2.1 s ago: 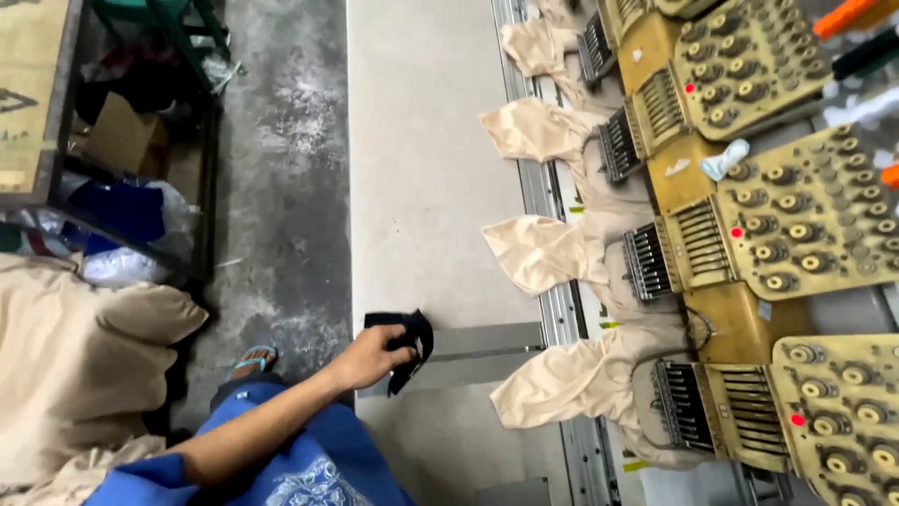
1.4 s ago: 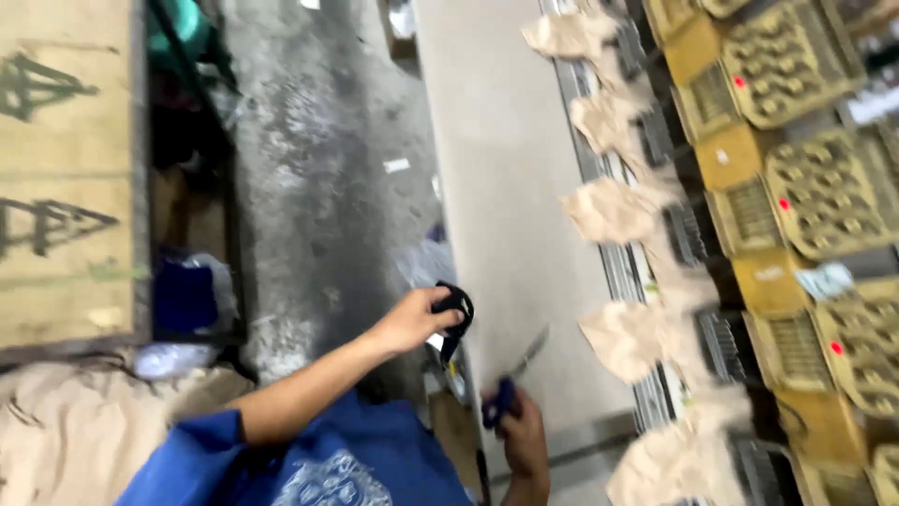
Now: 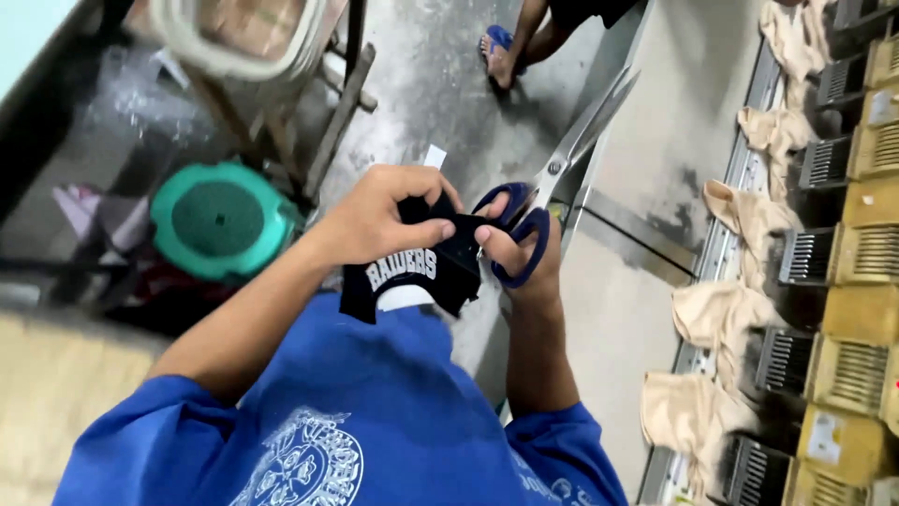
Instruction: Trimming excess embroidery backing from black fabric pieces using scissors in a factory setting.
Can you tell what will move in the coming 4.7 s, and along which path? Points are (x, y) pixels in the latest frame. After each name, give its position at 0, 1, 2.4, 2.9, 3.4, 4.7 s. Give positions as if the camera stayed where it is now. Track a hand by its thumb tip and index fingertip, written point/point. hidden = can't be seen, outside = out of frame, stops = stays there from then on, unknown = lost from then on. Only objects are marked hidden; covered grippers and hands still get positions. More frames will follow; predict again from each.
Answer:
black embroidered fabric piece: (428, 260) outside outside outside outside outside
blue-handled scissors: (548, 177) outside outside outside outside outside
left hand: (455, 229)/(420, 222) outside outside outside outside outside
right hand: (477, 226)/(493, 211) outside outside outside outside outside

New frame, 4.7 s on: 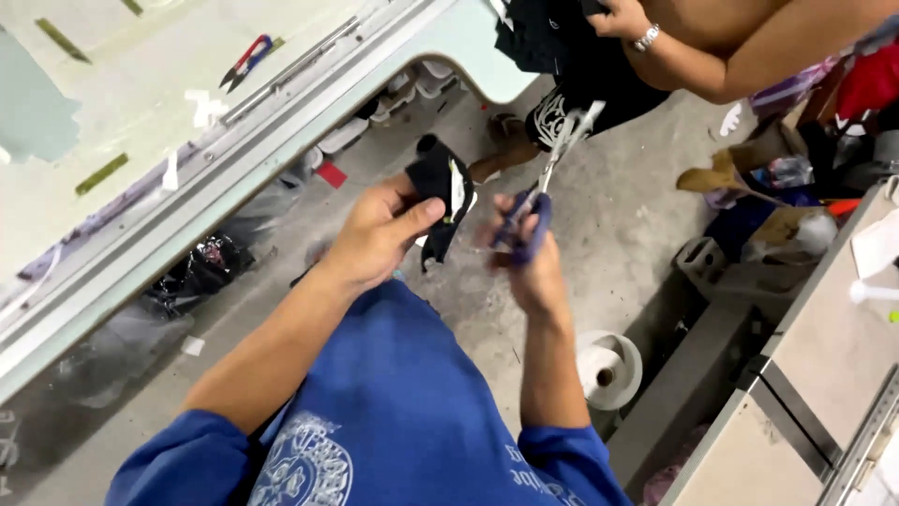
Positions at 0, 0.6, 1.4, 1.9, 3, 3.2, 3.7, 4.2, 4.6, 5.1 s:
black embroidered fabric piece: (444, 194) (526, 38) (548, 69) (520, 86) (542, 192) (533, 219) (539, 225) (488, 262) (477, 251) (489, 180)
blue-handled scissors: (541, 194) (543, 141) (545, 211) (501, 233) (584, 303) (602, 317) (584, 338) (552, 369) (556, 336) (556, 228)
left hand: (443, 204)/(447, 194) (507, 52)/(533, 44) (550, 80)/(556, 75) (522, 97)/(524, 101) (533, 219)/(536, 208) (531, 224)/(540, 220) (538, 215)/(540, 212) (490, 239)/(486, 240) (480, 224)/(497, 223) (518, 158)/(512, 169)
right hand: (511, 228)/(492, 211) (512, 159)/(567, 141) (518, 225)/(560, 225) (464, 237)/(504, 241) (533, 238)/(552, 256) (529, 238)/(551, 258) (525, 252)/(545, 276) (505, 301)/(515, 318) (510, 291)/(530, 300) (515, 209)/(529, 215)

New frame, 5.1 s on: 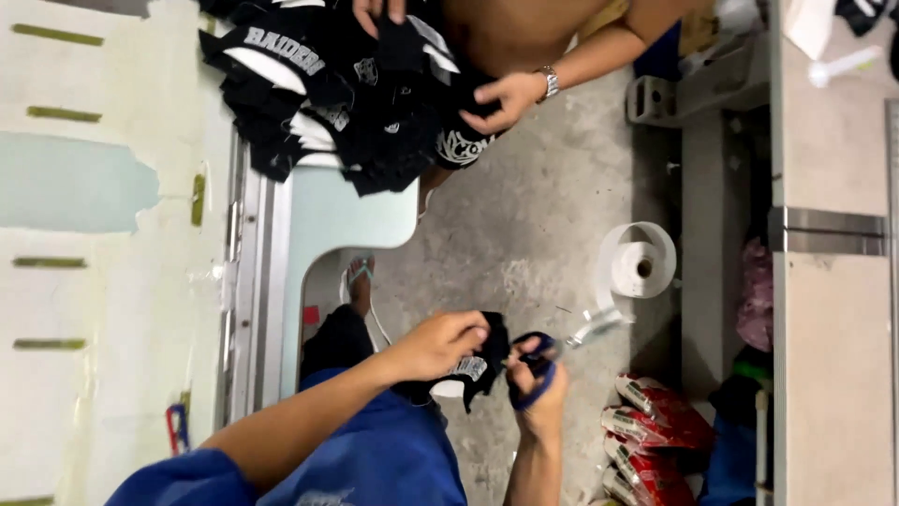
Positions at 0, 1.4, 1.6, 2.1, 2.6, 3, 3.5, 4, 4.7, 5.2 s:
black embroidered fabric piece: (472, 363) (583, 400) (620, 381) (671, 329) (560, 283) (607, 344) (611, 365) (614, 396) (609, 392) (627, 396)
blue-handled scissors: (559, 349) outside (697, 500) (720, 457) (662, 452) outside outside outside outside outside
left hand: (483, 335)/(484, 341) (572, 413)/(570, 423) (612, 400)/(603, 400) (659, 376)/(658, 372) (596, 369)/(583, 369) (604, 375)/(594, 375) (599, 383)/(591, 384) (603, 408)/(584, 393) (615, 403)/(595, 388) (623, 437)/(613, 395)
right hand: (511, 358)/(526, 350) (573, 432)/(607, 451) (607, 417)/(634, 430) (654, 388)/(673, 402) (607, 389)/(631, 410) (610, 398)/(639, 418) (606, 429)/(631, 451) (596, 420)/(628, 451) (604, 415)/(628, 436) (612, 420)/(634, 444)

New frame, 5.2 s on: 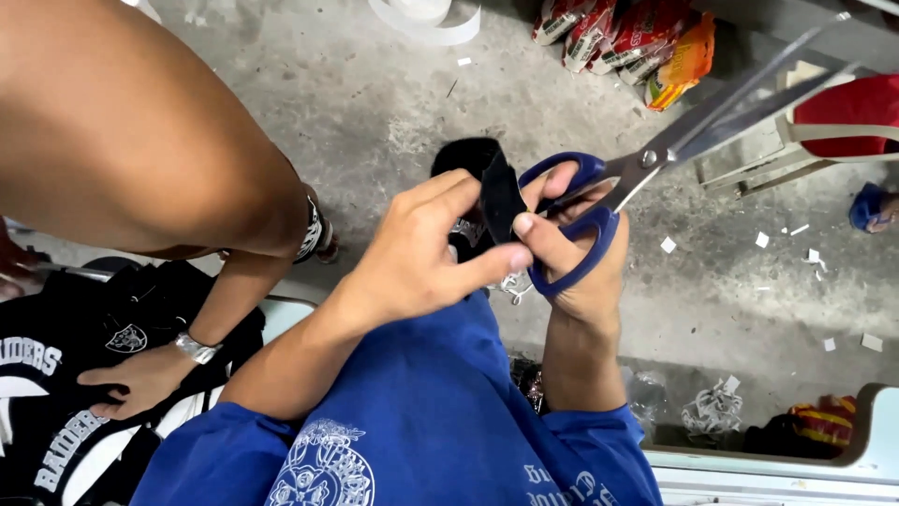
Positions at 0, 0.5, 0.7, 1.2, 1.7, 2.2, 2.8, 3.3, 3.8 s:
black embroidered fabric piece: (492, 200) (477, 223) (481, 213) (492, 209) (497, 207) (499, 196) (497, 208) (490, 195) (503, 200)
blue-handled scissors: (645, 162) (620, 144) (621, 178) (642, 142) (663, 118) (681, 111) (670, 152) (673, 153) (683, 153)
left hand: (522, 249)/(482, 229) (492, 237)/(466, 240) (495, 233)/(471, 238) (484, 206)/(471, 166) (522, 226)/(528, 151) (513, 221)/(482, 163) (479, 199)/(485, 148) (507, 215)/(489, 164) (450, 171)/(449, 132)
right hand: (518, 212)/(550, 190) (508, 241)/(530, 199) (509, 227)/(544, 193) (520, 204)/(549, 181) (536, 200)/(561, 174) (546, 192)/(569, 169) (537, 207)/(563, 188) (541, 205)/(567, 187) (546, 200)/(571, 183)

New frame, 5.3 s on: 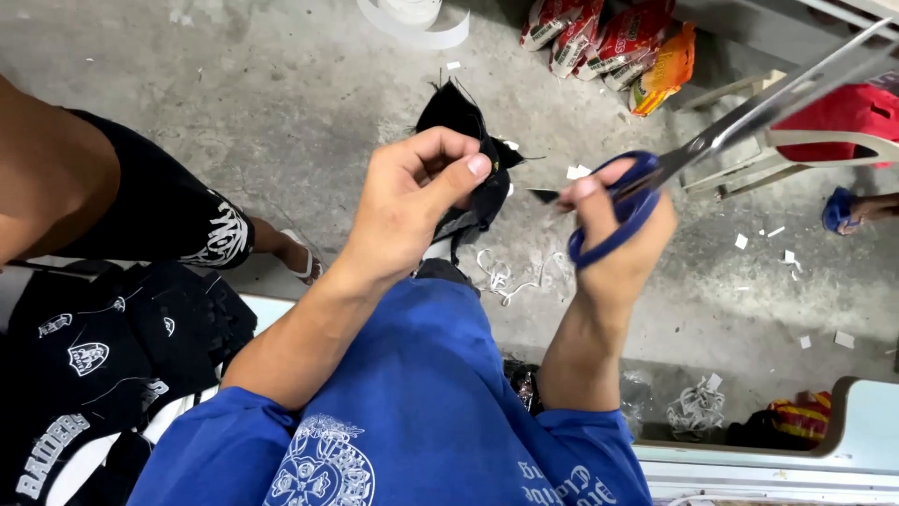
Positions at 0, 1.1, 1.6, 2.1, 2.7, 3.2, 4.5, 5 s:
black embroidered fabric piece: (471, 157) (485, 179) (494, 182) (512, 179) (513, 175) (512, 175) (520, 173) (525, 192)
blue-handled scissors: (677, 160) (728, 143) (718, 184) (642, 216) (659, 194) (603, 211) (686, 157) (665, 181)
left hand: (484, 158)/(483, 159) (493, 180)/(491, 183) (509, 186)/(508, 187) (533, 189)/(534, 191) (528, 182)/(530, 191) (536, 183)/(535, 195) (549, 206)/(544, 199) (532, 207)/(536, 198)
right hand: (567, 181)/(596, 173) (665, 139)/(691, 145) (617, 180)/(659, 178) (544, 191)/(585, 194) (563, 182)/(593, 184) (540, 188)/(577, 193) (567, 186)/(602, 170) (556, 198)/(594, 178)

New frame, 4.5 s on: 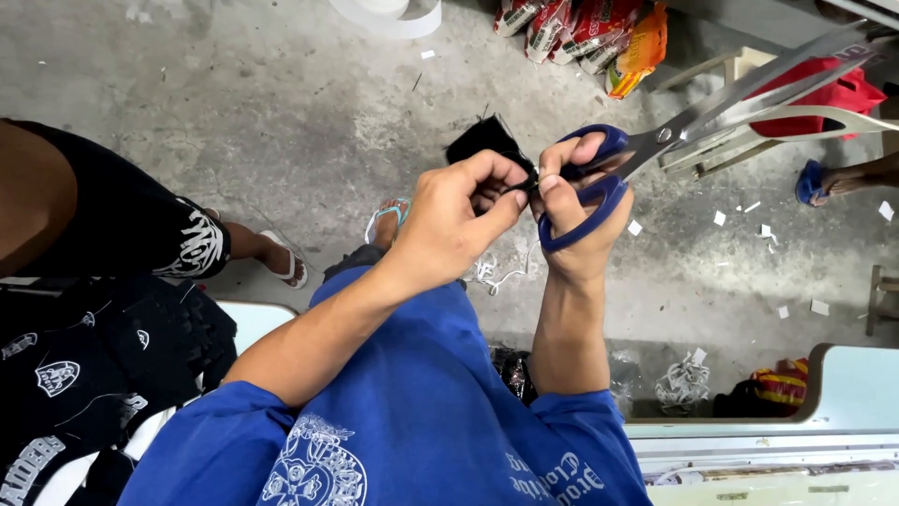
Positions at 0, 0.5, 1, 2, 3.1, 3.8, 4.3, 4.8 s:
black embroidered fabric piece: (494, 162) (500, 180) (499, 181) (459, 178) (476, 171) (480, 147) (470, 149) (472, 157)
blue-handled scissors: (659, 138) (639, 163) (581, 191) (714, 139) (621, 149) (518, 221) (507, 212) (512, 201)
left hand: (525, 194)/(520, 186) (508, 196)/(512, 186) (506, 191)/(509, 186) (455, 165)/(458, 184) (423, 117)/(436, 149) (468, 140)/(469, 84) (468, 145)/(474, 136) (474, 154)/(475, 152)
right hand: (543, 172)/(577, 154) (532, 185)/(569, 163) (517, 183)/(552, 180) (598, 168)/(632, 155) (565, 170)/(595, 160) (494, 250)/(528, 224) (479, 251)/(498, 224) (489, 234)/(515, 214)

